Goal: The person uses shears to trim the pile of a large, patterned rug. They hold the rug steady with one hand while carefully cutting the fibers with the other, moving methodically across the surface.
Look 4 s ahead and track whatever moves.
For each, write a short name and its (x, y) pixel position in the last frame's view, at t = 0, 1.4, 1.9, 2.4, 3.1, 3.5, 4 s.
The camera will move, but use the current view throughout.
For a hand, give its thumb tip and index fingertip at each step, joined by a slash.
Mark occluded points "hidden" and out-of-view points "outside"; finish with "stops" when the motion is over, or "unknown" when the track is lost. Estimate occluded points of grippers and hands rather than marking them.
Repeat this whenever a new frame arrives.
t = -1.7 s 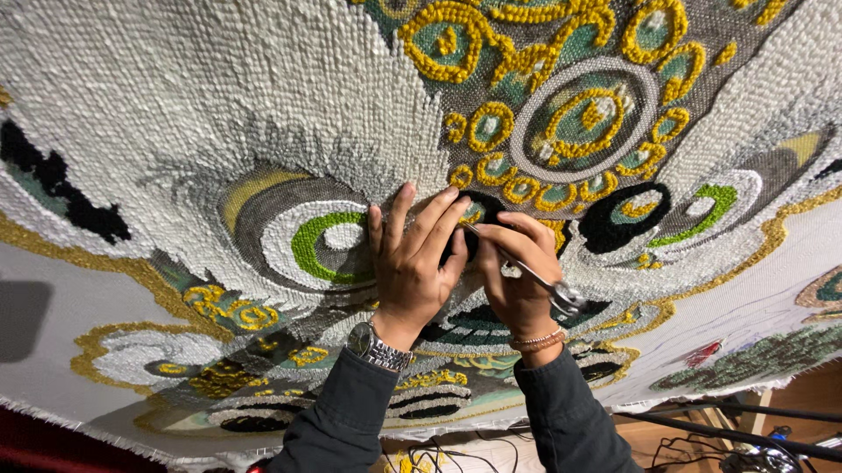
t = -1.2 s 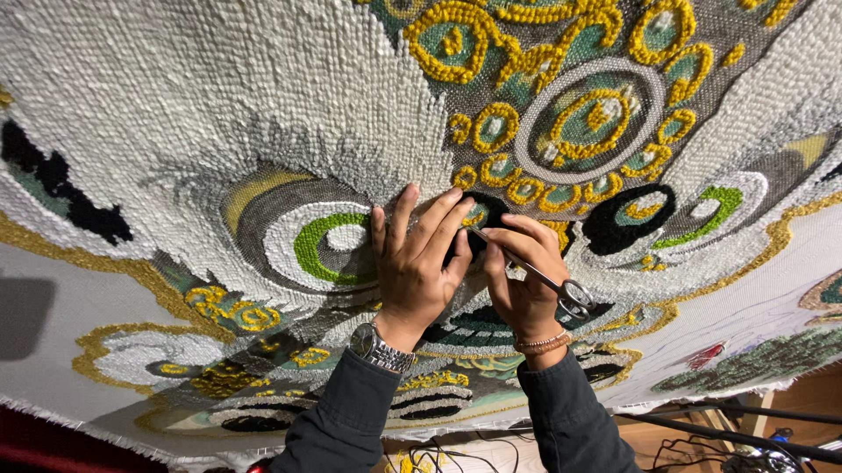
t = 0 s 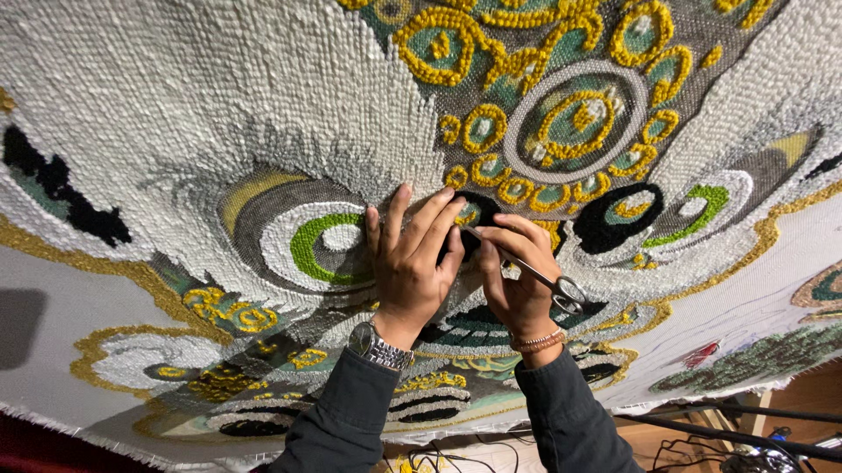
silver metal scissors: (529, 271) (522, 269) (533, 273) (521, 269) (554, 271) (564, 276) (552, 279)
left hand: (456, 232)/(461, 203) (457, 232)/(461, 203) (456, 232)/(460, 204) (458, 234)/(459, 203) (467, 236)/(448, 205) (471, 234)/(451, 209) (473, 226)/(413, 170)
right hand: (486, 239)/(486, 229) (479, 236)/(480, 228) (488, 240)/(489, 231) (478, 236)/(480, 225) (510, 252)/(514, 241) (528, 256)/(528, 240) (517, 268)/(517, 248)

